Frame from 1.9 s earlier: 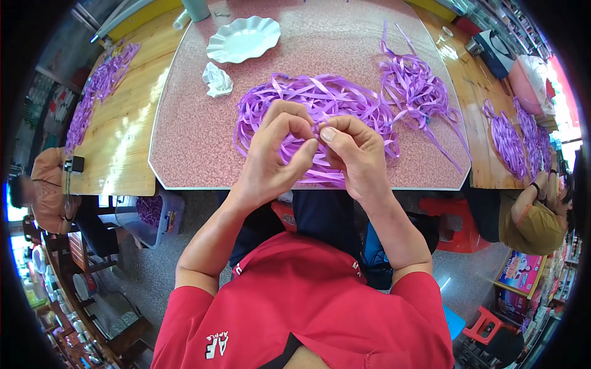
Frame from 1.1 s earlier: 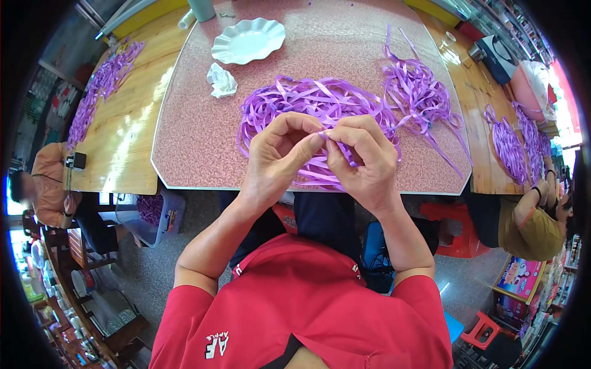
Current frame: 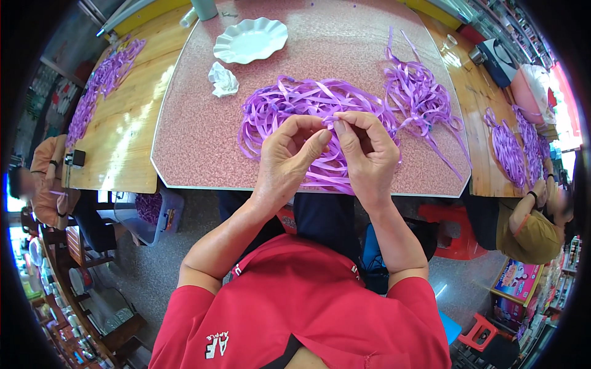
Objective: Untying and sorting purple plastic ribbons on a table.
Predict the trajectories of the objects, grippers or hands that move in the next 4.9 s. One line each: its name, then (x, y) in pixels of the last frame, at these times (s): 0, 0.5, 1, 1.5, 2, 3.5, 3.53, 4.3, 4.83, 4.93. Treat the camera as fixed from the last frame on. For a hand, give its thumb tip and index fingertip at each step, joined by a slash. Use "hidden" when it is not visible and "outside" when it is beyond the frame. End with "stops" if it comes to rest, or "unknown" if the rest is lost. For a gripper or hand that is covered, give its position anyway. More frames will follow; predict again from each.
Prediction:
purple ribbon with bead: (330, 123) (326, 135) (330, 133) (329, 132) (331, 134) (331, 131) (331, 131) (331, 137) (328, 139) (327, 139)
left hand: (328, 135)/(325, 125) (318, 133)/(321, 134) (322, 142)/(322, 133) (322, 137)/(319, 127) (323, 136)/(322, 127) (322, 139)/(321, 128) (322, 139)/(321, 129) (326, 138)/(320, 134) (323, 144)/(320, 139) (323, 144)/(320, 140)
right hand: (341, 126)/(341, 117) (338, 136)/(331, 134) (335, 130)/(330, 137) (335, 136)/(329, 136) (331, 135)/(327, 135) (339, 133)/(331, 133) (338, 133)/(332, 132) (341, 143)/(338, 131) (338, 142)/(335, 137) (337, 142)/(335, 138)

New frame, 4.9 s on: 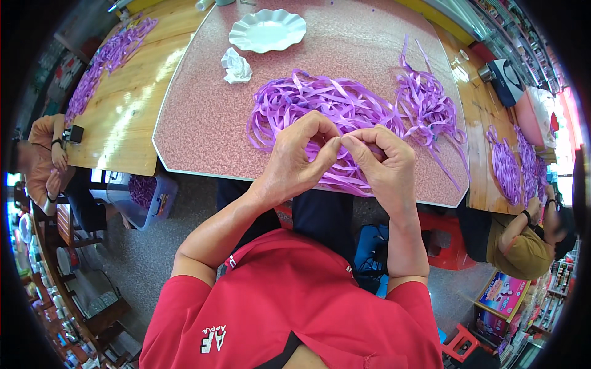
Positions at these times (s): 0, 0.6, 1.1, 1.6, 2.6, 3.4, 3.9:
purple ribbon with bead: (341, 137) (340, 140) (340, 144) (341, 146) (297, 181) (423, 127) (307, 109)
left hand: (336, 142)/(334, 138) (335, 143)/(334, 140) (335, 146)/(334, 145) (328, 143)/(330, 140) (360, 164)/(370, 149) (369, 79)/(351, 79) (245, 90)/(243, 105)
right hand: (351, 141)/(349, 137) (350, 146)/(348, 136) (350, 147)/(349, 140) (354, 143)/(355, 142) (327, 180)/(337, 174) (497, 186)/(493, 180) (478, 162)/(480, 162)

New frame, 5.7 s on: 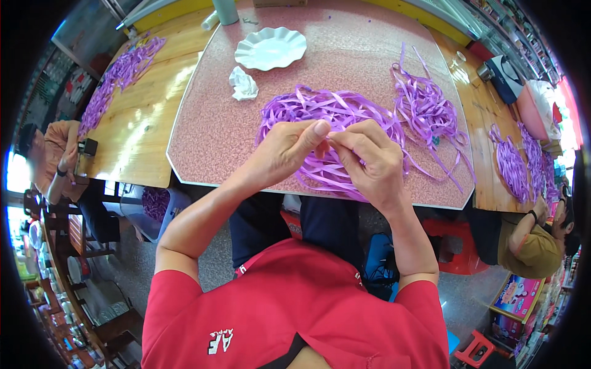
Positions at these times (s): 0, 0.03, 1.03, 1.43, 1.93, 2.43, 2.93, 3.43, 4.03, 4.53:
purple ribbon with bead: (329, 137) (328, 138) (327, 150) (323, 149) (327, 141) (329, 146) (321, 159) (327, 140) (329, 140) (330, 136)
left hand: (321, 123)/(321, 141) (324, 126)/(323, 147) (322, 147)/(324, 153) (314, 159)/(309, 155) (319, 151)/(319, 148) (318, 145)/(323, 146) (315, 146)/(325, 150) (323, 145)/(322, 141) (326, 145)/(319, 137) (323, 143)/(322, 134)
right hand: (337, 143)/(337, 135) (336, 145)/(335, 137) (336, 154)/(334, 144) (338, 143)/(335, 136) (334, 142)/(329, 143) (334, 150)/(334, 146) (331, 159)/(330, 154) (332, 144)/(332, 142) (335, 145)/(333, 144) (336, 141)/(334, 138)

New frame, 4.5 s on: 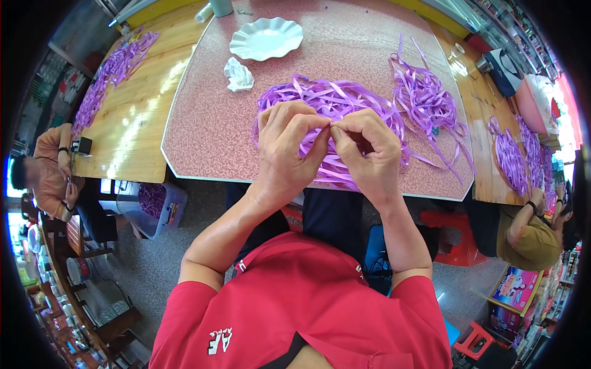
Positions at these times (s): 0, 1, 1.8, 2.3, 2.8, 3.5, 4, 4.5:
purple ribbon with bead: (331, 125) (334, 135) (336, 142) (341, 151) (296, 163) (330, 141) (336, 157) (324, 164)
left hand: (324, 132)/(323, 123) (329, 140)/(323, 132) (329, 140)/(329, 137) (331, 156)/(337, 142) (283, 162)/(278, 165) (244, 139)/(247, 145) (322, 165)/(340, 131) (324, 165)/(345, 142)
right hand: (338, 130)/(336, 127) (346, 141)/(342, 135) (345, 148)/(342, 136) (346, 154)/(346, 150) (315, 175)/(315, 167) (397, 146)/(399, 139) (352, 161)/(348, 156) (332, 163)/(330, 161)

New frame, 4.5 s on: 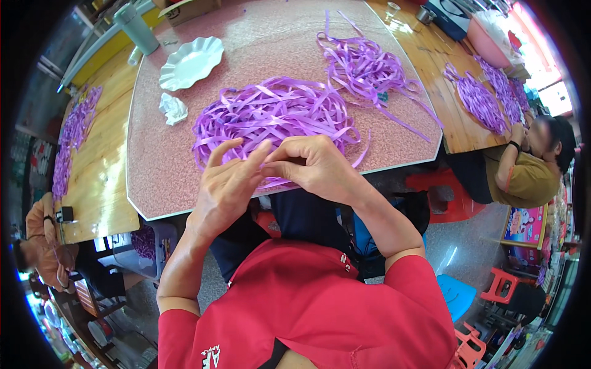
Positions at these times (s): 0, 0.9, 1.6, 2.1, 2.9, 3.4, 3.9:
purple ribbon with bead: (262, 172) (250, 139) (282, 150) (283, 155) (275, 124) (296, 168) (281, 164)
left hand: (265, 172)/(274, 144) (125, 158)/(133, 158) (188, 159)/(206, 154) (330, 152)/(351, 124) (149, 134)/(165, 117) (250, 152)/(267, 139) (268, 166)/(270, 175)
right hand: (270, 169)/(269, 167) (404, 143)/(403, 141) (382, 142)/(374, 130) (350, 171)/(345, 152) (475, 147)/(471, 133) (319, 141)/(303, 128) (257, 149)/(250, 149)

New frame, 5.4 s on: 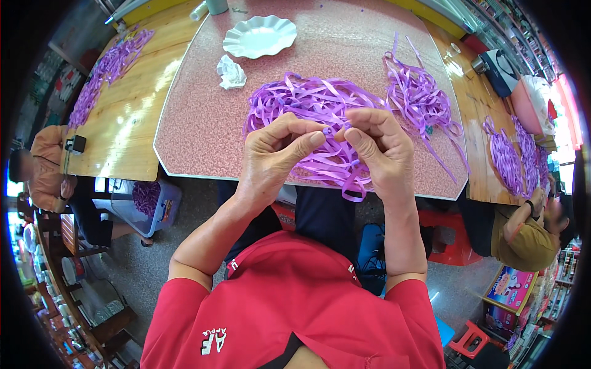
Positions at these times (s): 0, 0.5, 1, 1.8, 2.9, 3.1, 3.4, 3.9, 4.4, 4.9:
purple ribbon with bead: (332, 137) (332, 140) (332, 141) (332, 149) (337, 150) (333, 154) (338, 150) (345, 149) (339, 163) (341, 149)
left hand: (321, 137)/(322, 129) (324, 143)/(327, 129) (326, 146)/(328, 138) (328, 154)/(327, 146) (327, 152)/(326, 149) (328, 157)/(328, 156) (331, 152)/(333, 154) (328, 148)/(336, 140) (341, 159)/(334, 164) (331, 136)/(340, 154)
right hand: (352, 127)/(345, 115) (344, 140)/(337, 125) (342, 141)/(337, 127) (344, 153)/(339, 145) (341, 157)/(340, 143) (339, 160)/(341, 147) (344, 155)/(347, 150) (347, 156)/(352, 145) (337, 169)/(348, 161) (346, 155)/(349, 142)

